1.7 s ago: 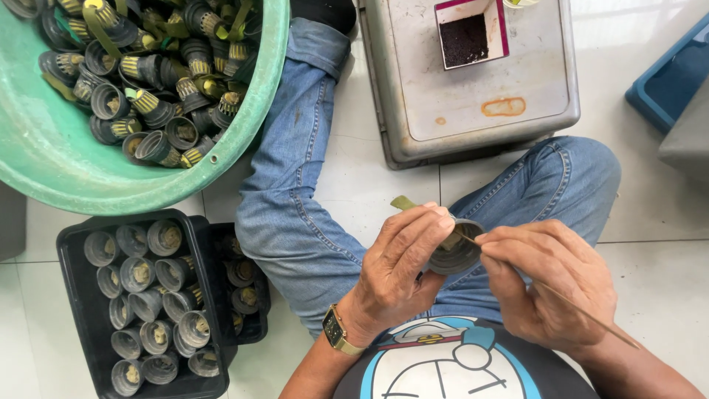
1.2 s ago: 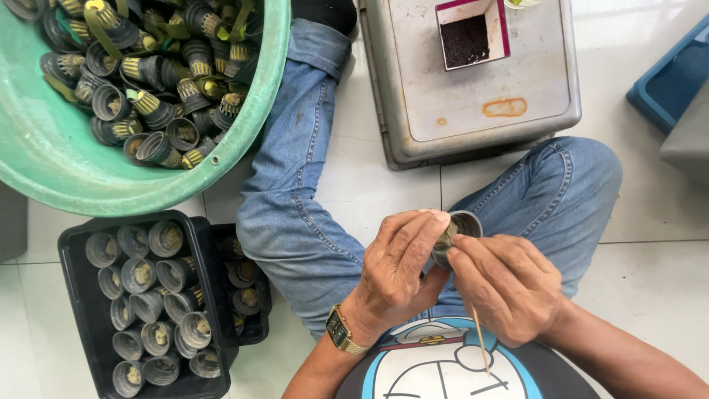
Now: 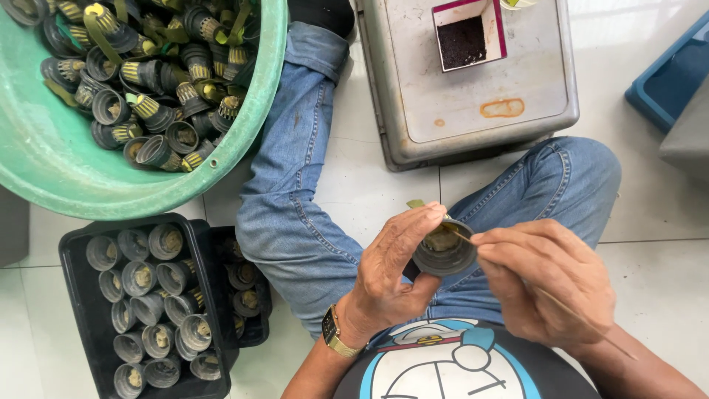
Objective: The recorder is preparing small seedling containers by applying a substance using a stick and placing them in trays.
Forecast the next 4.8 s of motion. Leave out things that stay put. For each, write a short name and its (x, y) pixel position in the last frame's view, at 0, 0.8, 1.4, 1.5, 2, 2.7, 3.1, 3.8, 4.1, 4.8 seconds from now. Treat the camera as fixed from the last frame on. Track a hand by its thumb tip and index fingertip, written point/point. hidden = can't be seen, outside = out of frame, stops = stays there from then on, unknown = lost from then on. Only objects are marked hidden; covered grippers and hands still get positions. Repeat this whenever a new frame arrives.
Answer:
small gray net pot with yellow wick: (445, 247) (441, 241) (408, 225) (411, 227) (426, 217) (436, 212) (439, 204) (421, 186) (401, 178) (393, 174)
thin wooden stick: (541, 292) (525, 270) (569, 270) (571, 283) hidden hidden hidden (605, 287) (620, 289) (558, 252)
left hand: (436, 261)/(436, 213) (428, 267)/(435, 205) (380, 222)/(416, 173) (383, 224)/(420, 175) (416, 234)/(412, 175) (431, 234)/(416, 172) (426, 213)/(435, 170) (399, 193)/(427, 183) (389, 188)/(402, 166) (372, 194)/(401, 144)
right hand: (481, 250)/(492, 240) (477, 246)/(483, 235) (514, 260)/(518, 246) (502, 263)/(503, 247) (493, 226)/(480, 207) (572, 186)/(565, 193) (708, 202)/(653, 198) (536, 258)/(524, 239) (553, 254)/(548, 240) (490, 211)/(481, 209)

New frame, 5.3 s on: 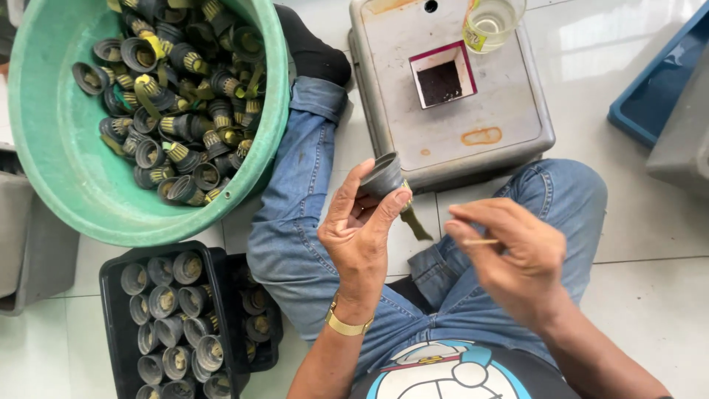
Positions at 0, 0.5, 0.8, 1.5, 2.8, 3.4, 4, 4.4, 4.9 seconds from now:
small gray net pot with yellow wick: (384, 180) (383, 188) (381, 189) (378, 194) (398, 240) (404, 240) (406, 240) (407, 238) (394, 231)
thin wooden stick: (483, 242) (438, 242) (418, 242) hidden (474, 271) (465, 274) (468, 271) (472, 271) (477, 272)
left hand: (402, 197)/(372, 163) (388, 195)/(373, 173) (383, 194)/(373, 181) (391, 209)/(364, 178) (395, 251)/(373, 224) (396, 249)/(381, 225) (403, 252)/(382, 223) (409, 250)/(382, 221) (390, 249)/(370, 208)
right hand: (454, 222)/(455, 203) (473, 199)/(471, 193) (407, 233)/(408, 221) unknown

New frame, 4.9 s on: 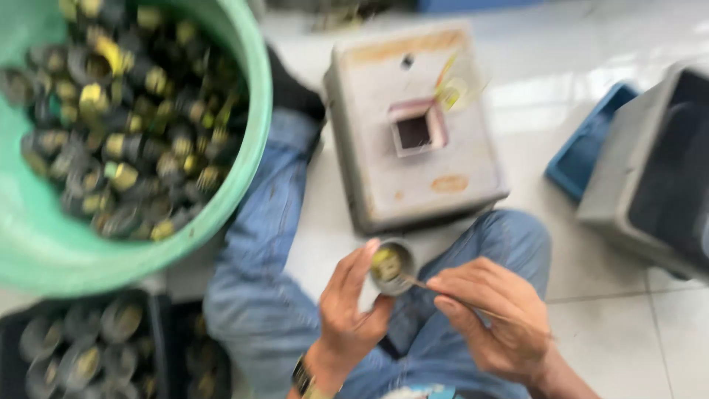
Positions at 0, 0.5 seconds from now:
small gray net pot with yellow wick: (390, 266) (369, 136)
thin wooden stick: (479, 310) (544, 37)
left hand: (383, 283)/(371, 242) (367, 157)/(347, 113)
right hand: (442, 293)/(443, 275) (527, 38)/(518, 41)

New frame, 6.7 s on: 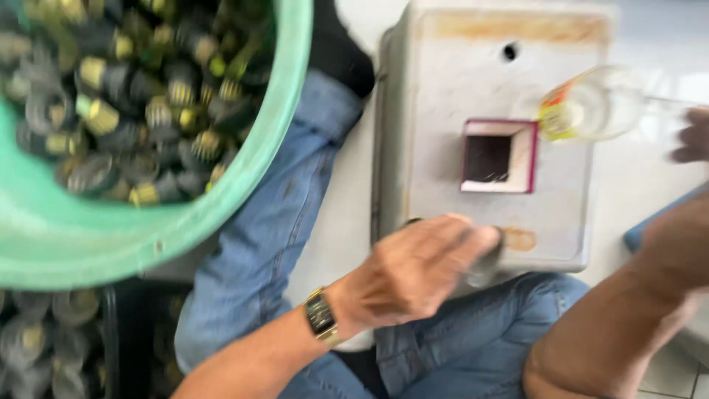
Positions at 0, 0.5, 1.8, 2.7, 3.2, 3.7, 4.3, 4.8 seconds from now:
small gray net pot with yellow wick: (481, 257) (431, 173) (441, 185) (440, 185) (460, 200) (451, 195) (500, 274) outside
thin wooden stick: hidden (618, 167) (558, 156) (694, 157) (688, 172) (613, 159) outside outside
left hand: (455, 261)/(485, 232) (426, 197)/(421, 140) (433, 208)/(433, 148) (439, 210)/(432, 146) (447, 224)/(453, 158) (439, 222)/(447, 160) (482, 296)/(496, 230) outside

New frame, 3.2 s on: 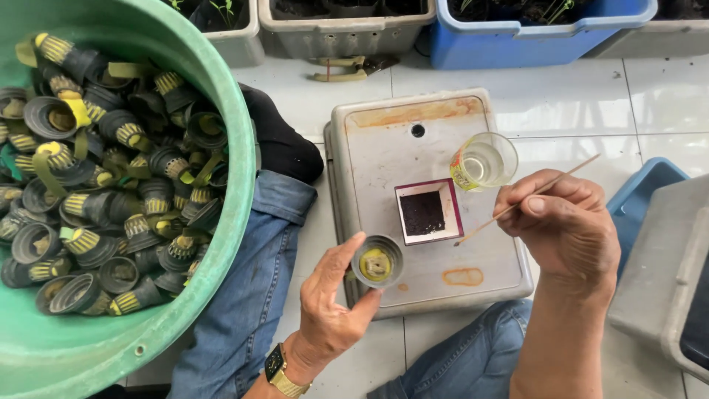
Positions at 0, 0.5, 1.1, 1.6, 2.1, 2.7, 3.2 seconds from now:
small gray net pot with yellow wick: (377, 263) (371, 260) (405, 323) outside outside outside outside
thin wooden stick: (527, 199) (484, 199) (577, 262) outside outside outside outside
left hand: (376, 285)/(358, 232) (372, 284)/(356, 234) (405, 344)/(382, 290) outside outside outside outside
right hand: (536, 200)/(523, 200) (473, 205)/(467, 202) (580, 273)/(562, 267) outside outside outside outside

